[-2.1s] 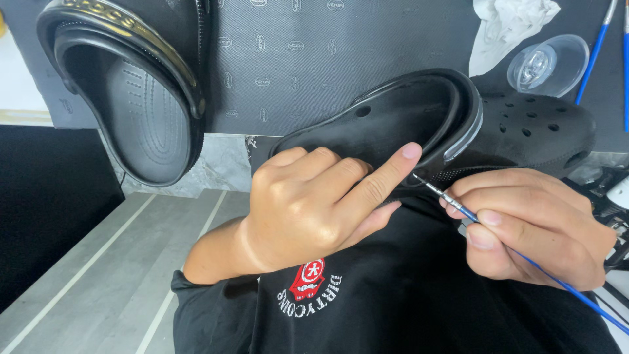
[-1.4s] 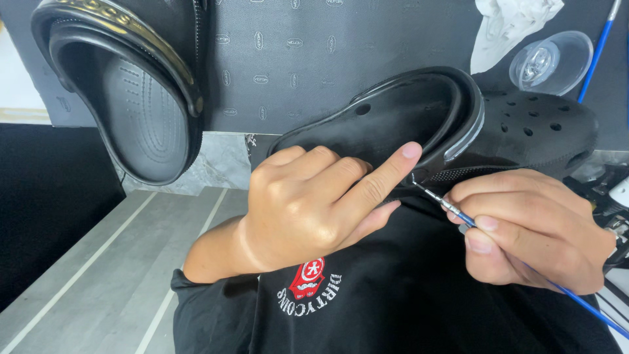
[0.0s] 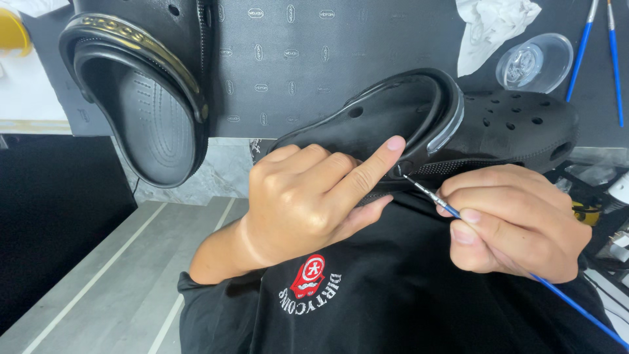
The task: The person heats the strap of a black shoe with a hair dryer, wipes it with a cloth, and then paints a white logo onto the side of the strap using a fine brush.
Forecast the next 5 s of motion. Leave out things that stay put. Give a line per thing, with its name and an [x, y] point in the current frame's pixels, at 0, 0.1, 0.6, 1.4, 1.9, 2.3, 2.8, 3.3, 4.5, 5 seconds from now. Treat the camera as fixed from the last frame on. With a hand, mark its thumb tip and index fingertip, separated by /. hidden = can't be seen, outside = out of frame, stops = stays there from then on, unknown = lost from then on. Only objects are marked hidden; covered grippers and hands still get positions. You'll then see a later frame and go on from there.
black clog with silver-painted strap: [427, 129] [427, 130] [429, 128] [432, 130] [430, 130] [431, 148] [431, 159] [430, 156] [425, 128] [426, 128]
fine blue paintbrush: [513, 260] [511, 260] [508, 260] [522, 258] [522, 258] [532, 276] [542, 282] [541, 281] [520, 255] [520, 255]
left hand: [384, 200]/[400, 139] [385, 200]/[401, 139] [383, 199]/[401, 140] [386, 198]/[405, 140] [388, 200]/[404, 141] [382, 213]/[403, 151] [382, 226]/[402, 169] [385, 220]/[407, 162] [383, 197]/[401, 137] [385, 197]/[401, 137]
right hand: [451, 216]/[469, 206] [448, 218]/[468, 208] [447, 216]/[468, 209] [459, 207]/[479, 203] [458, 208]/[480, 203] [465, 213]/[487, 214] [471, 218]/[487, 221] [470, 216]/[488, 217] [455, 201]/[480, 197] [453, 201]/[477, 197]

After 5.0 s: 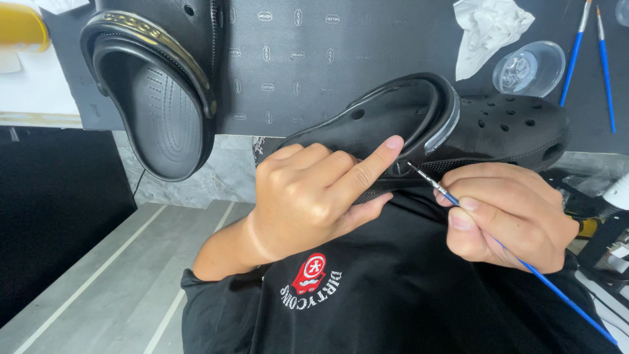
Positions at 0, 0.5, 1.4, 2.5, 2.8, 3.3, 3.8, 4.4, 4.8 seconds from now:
right hand: [448, 200]/[470, 196] [448, 198]/[469, 195] [438, 208]/[458, 202] [442, 203]/[465, 196] [436, 208]/[460, 202] [443, 210]/[463, 202] [440, 203]/[460, 194] stops

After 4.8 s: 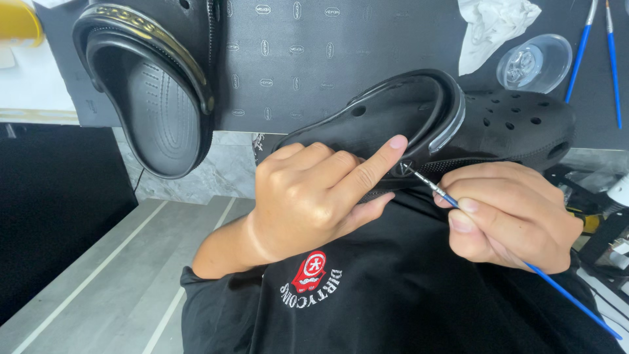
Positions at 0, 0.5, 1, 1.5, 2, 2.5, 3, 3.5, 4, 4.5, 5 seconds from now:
fine blue paintbrush: [513, 252] [513, 250] [514, 250] [519, 249] [523, 249] [517, 251] [521, 249] [521, 248] [524, 247] [522, 235] [525, 242]
right hand: [444, 207]/[466, 197] [444, 204]/[465, 197] [446, 202]/[467, 196] [453, 199]/[476, 193] [459, 203]/[480, 197] [447, 204]/[470, 196] [455, 202]/[475, 197] [456, 196]/[477, 193] [458, 203]/[473, 195] [462, 201]/[469, 188] [463, 205]/[482, 190]

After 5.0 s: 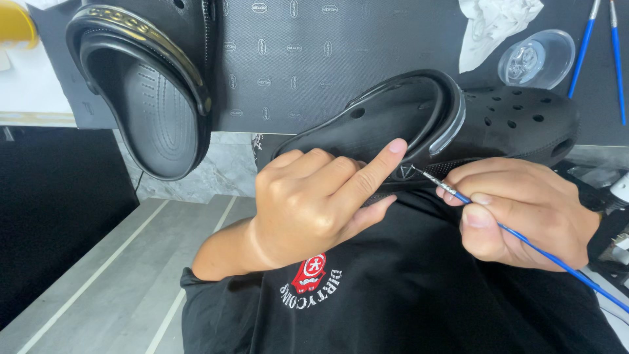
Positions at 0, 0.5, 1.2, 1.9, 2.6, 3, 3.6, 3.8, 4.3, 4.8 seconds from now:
black clog with silver-painted strap: [429, 129] [437, 138] [420, 149] [427, 143] [420, 122] [417, 116] [418, 107] stops
fine blue paintbrush: [527, 241] outside outside outside [521, 222] [511, 219] [494, 215] stops
left hand: [387, 198]/[402, 141] [385, 195]/[402, 140] [375, 193]/[379, 146] [379, 191]/[387, 144] [377, 191]/[386, 129] [375, 183]/[382, 125] [377, 174]/[382, 120] stops
right hand: [464, 203]/[482, 188] outside [588, 91]/[600, 92] outside [463, 197]/[483, 178] [464, 196]/[477, 180] [439, 197]/[454, 177] stops

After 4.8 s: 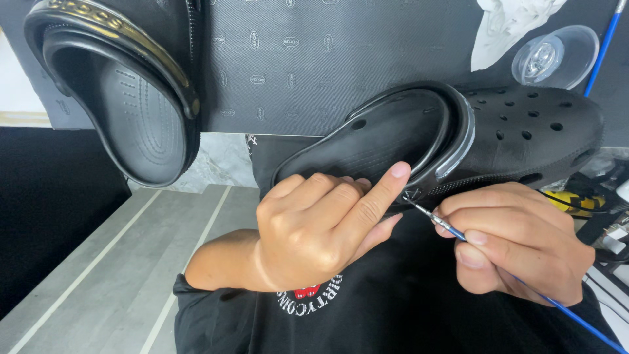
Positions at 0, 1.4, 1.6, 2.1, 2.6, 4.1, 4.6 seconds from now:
fine blue paintbrush: [517, 278] [530, 270] [532, 271] [525, 268] [521, 269] [532, 262] [544, 249]
right hand: [452, 247]/[476, 230] [471, 238]/[485, 224] [475, 239]/[494, 225] [463, 234]/[487, 221] [456, 232]/[479, 219] [490, 243]/[499, 224] [517, 245]/[516, 220]

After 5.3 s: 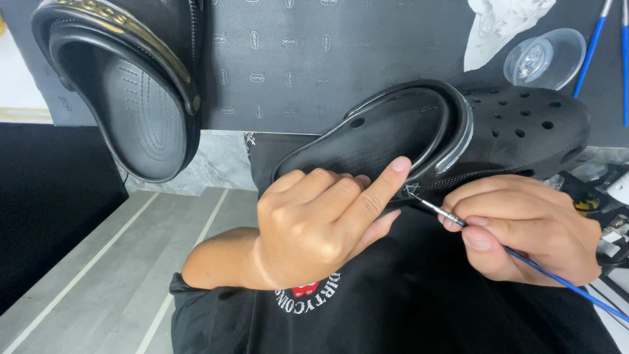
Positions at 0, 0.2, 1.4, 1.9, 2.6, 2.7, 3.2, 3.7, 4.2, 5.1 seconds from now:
black clog with silver-painted strap: [437, 142] [437, 142] [412, 185] [415, 161] [425, 147] [426, 146] [427, 146] [427, 146] [421, 146] [421, 148]
fine blue paintbrush: [524, 259] [521, 260] [507, 295] [498, 281] [506, 271] [505, 270] [504, 269] [511, 269] [519, 218] [513, 233]
left hand: [391, 208]/[404, 159] [391, 208]/[404, 159] [374, 239]/[359, 199] [378, 228]/[369, 178] [379, 219]/[377, 169] [380, 218]/[377, 167] [379, 218]/[379, 167] [377, 218]/[379, 169] [375, 214]/[385, 163] [374, 215]/[387, 167]
right hand: [461, 224]/[476, 214] [454, 229]/[474, 217] [454, 248]/[475, 247] [430, 219]/[451, 222] [435, 223]/[439, 210] [436, 222]/[444, 211] [435, 222]/[444, 209] [448, 228]/[464, 218] [462, 212]/[472, 198] [451, 216]/[456, 200]

